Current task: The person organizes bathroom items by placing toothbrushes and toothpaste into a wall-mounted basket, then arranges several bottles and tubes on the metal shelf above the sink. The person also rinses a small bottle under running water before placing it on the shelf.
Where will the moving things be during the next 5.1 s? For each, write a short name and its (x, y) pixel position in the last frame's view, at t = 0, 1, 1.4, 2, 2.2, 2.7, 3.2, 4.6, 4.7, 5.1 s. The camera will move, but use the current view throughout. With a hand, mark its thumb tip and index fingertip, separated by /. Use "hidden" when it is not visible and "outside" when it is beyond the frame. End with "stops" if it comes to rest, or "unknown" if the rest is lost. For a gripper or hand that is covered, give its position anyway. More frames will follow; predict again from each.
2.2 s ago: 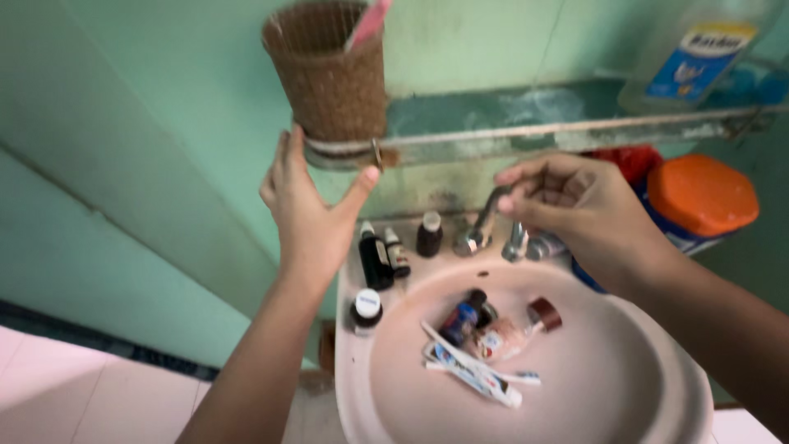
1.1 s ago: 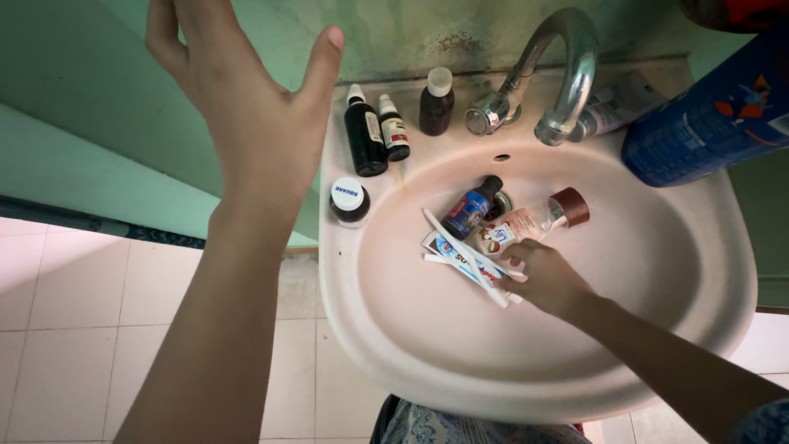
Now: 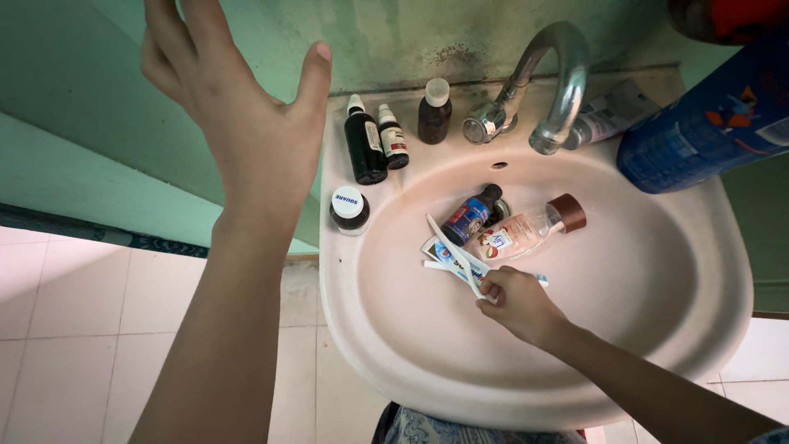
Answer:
white toothbrush: (461, 260) (520, 284) (555, 220) (562, 75) outside hidden hidden hidden hidden hidden
left hand: (308, 82)/outside (450, 253)/(454, 167) (477, 276)/(493, 216) (417, 214)/(401, 162) unknown
right hand: (480, 307)/(487, 296) (585, 305)/(581, 321) (664, 226)/(647, 233) unknown

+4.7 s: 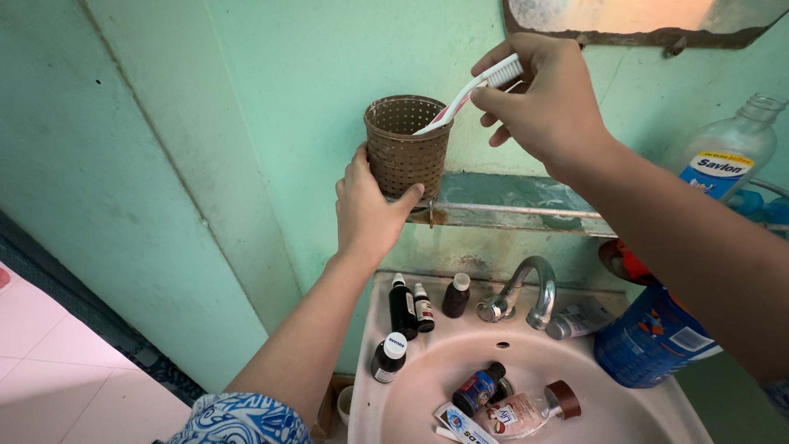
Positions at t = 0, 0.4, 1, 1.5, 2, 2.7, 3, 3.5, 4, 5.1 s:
white toothbrush: (456, 105) (458, 108) (466, 119) stops
blue and white toothbrush: (446, 433) (446, 433) (446, 433) (446, 433) (446, 433) (446, 433) (446, 433) outside (513, 440) (601, 384)
left hand: (420, 191)/(367, 143) (419, 189)/(369, 144) (430, 228)/(354, 177) (468, 355)/(403, 283) (490, 443)/(454, 369) outside/(459, 390) outside/(458, 387) outside/(461, 386) outside/(469, 390) outside/(565, 395)
right hand: (476, 92)/(478, 77) (482, 99)/(488, 59) (553, 145)/(587, 80) (557, 355)/(555, 331) (558, 431)/(560, 421) outside/(533, 437) outside outside outside (615, 361)/(618, 362)

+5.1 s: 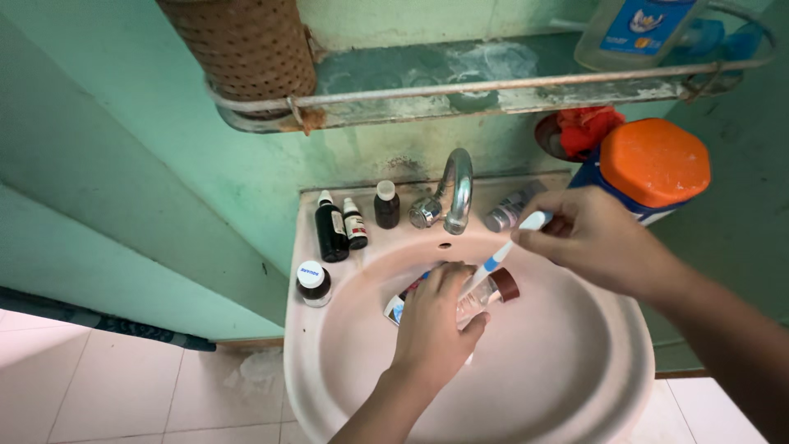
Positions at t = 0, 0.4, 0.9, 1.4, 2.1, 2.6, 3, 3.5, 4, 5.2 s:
blue and white toothbrush: (491, 264) (513, 209) (472, 139) (432, 114) outside outside outside outside outside hidden
left hand: (484, 320)/(472, 275) (478, 292)/(474, 284) (436, 263)/(436, 244) (370, 234)/(376, 221) (151, 80)/(7, 19) (249, 60)/outside (249, 62)/outside (258, 69)/outside (263, 74)/outside (397, 346)/(385, 315)
right hand: (515, 235)/(523, 234) (549, 144)/(546, 145) (473, 128)/(466, 126) (405, 100)/(414, 95) outside outside outside outside outside (497, 309)/(490, 291)

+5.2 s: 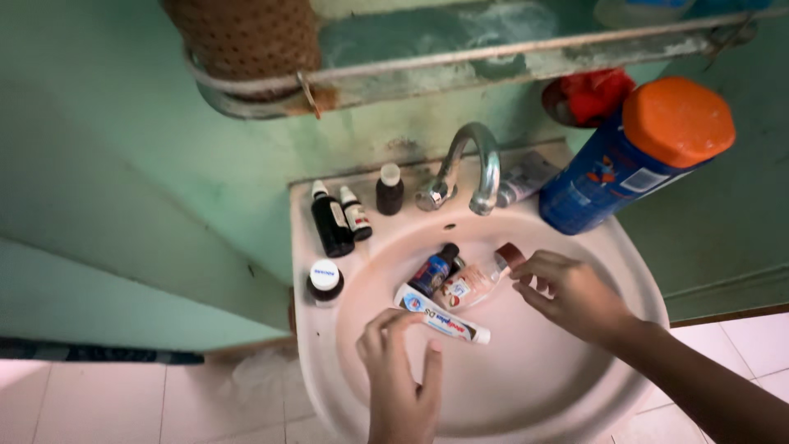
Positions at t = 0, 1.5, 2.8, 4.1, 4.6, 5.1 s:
Mediplus toothpaste tube: (440, 317) (443, 307) (447, 270) (459, 164) (377, 137) outside
left hand: (434, 345)/(418, 314) (449, 331)/(439, 286) (450, 303)/(430, 268) (359, 254)/(353, 189) (249, 270)/(248, 177) outside
right hand: (523, 293)/(514, 276) (474, 332)/(478, 311) (478, 253)/(471, 240) (556, 110)/(552, 73) (367, 106)/outside unknown

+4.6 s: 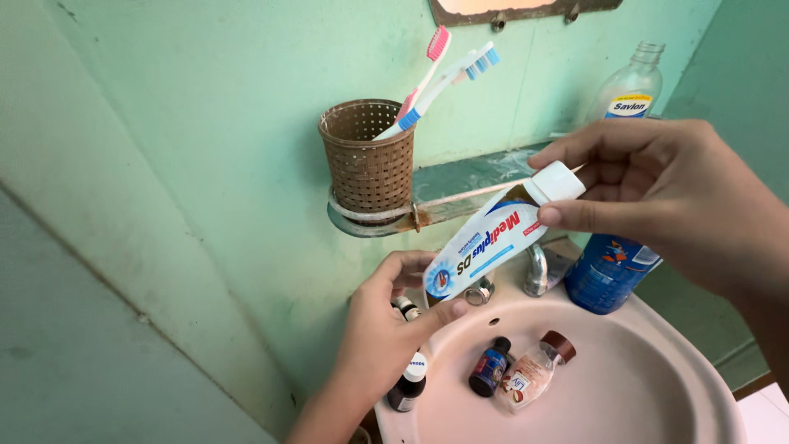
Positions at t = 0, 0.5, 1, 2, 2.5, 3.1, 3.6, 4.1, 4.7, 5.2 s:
Mediplus toothpaste tube: (496, 238) (491, 101) (434, 45) (393, 116) (403, 129) stops
brown medicine bottle with white SQUARE cap: (408, 382) (408, 382) (408, 382) (408, 382) (408, 382) (408, 382) (408, 382) (408, 382) (417, 397) (418, 391)
left hand: (466, 307)/(440, 264) (329, 219)/(303, 203) (408, 205)/(314, 152) (398, 196)/(327, 148) (393, 204)/(321, 159) (407, 314)/(354, 260) (427, 394)/(380, 344) (447, 414)/(391, 374) (449, 403)/(404, 388) (444, 397)/(406, 387)
right hand: (553, 213)/(537, 173) (564, 47)/(557, 15) (465, 2)/outside (412, 109)/(428, 86) (427, 123)/(433, 66) (534, 234)/(551, 212) (573, 385)/(581, 368) (585, 406)/(586, 390) (609, 395)/(600, 373) (604, 401)/(594, 379)

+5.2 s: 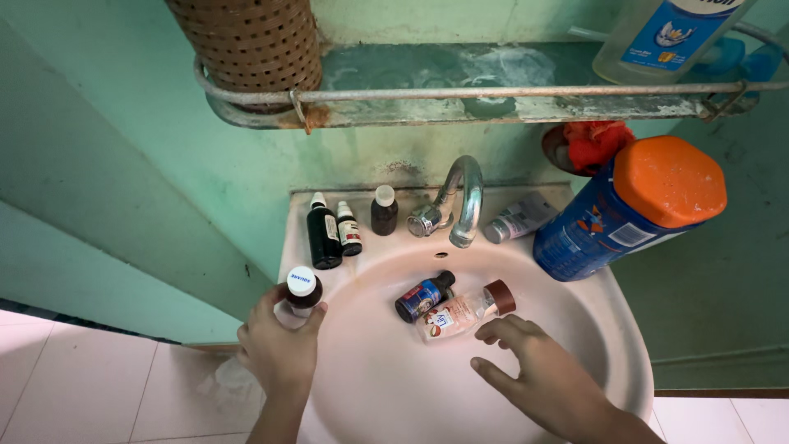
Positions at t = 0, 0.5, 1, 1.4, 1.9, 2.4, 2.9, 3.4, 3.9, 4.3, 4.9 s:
brown medicine bottle with white SQUARE cap: (300, 297) (306, 293) (336, 290) (335, 245) (285, 186) (302, 100) outside outside outside outside outside
left hand: (323, 310)/(285, 291) (327, 313)/(292, 293) (355, 319)/(324, 276) (364, 285)/(337, 235) (319, 254)/(277, 162) (322, 174)/(264, 74) (251, 48)/outside (267, 61)/outside (276, 67)/(169, 2) stops
right hand: (472, 365)/(481, 338) (459, 377)/(468, 344) (439, 347)/(439, 310) (386, 293)/(394, 205) (322, 263)/(347, 175) (334, 157)/(360, 71) outside outside outside outside outside

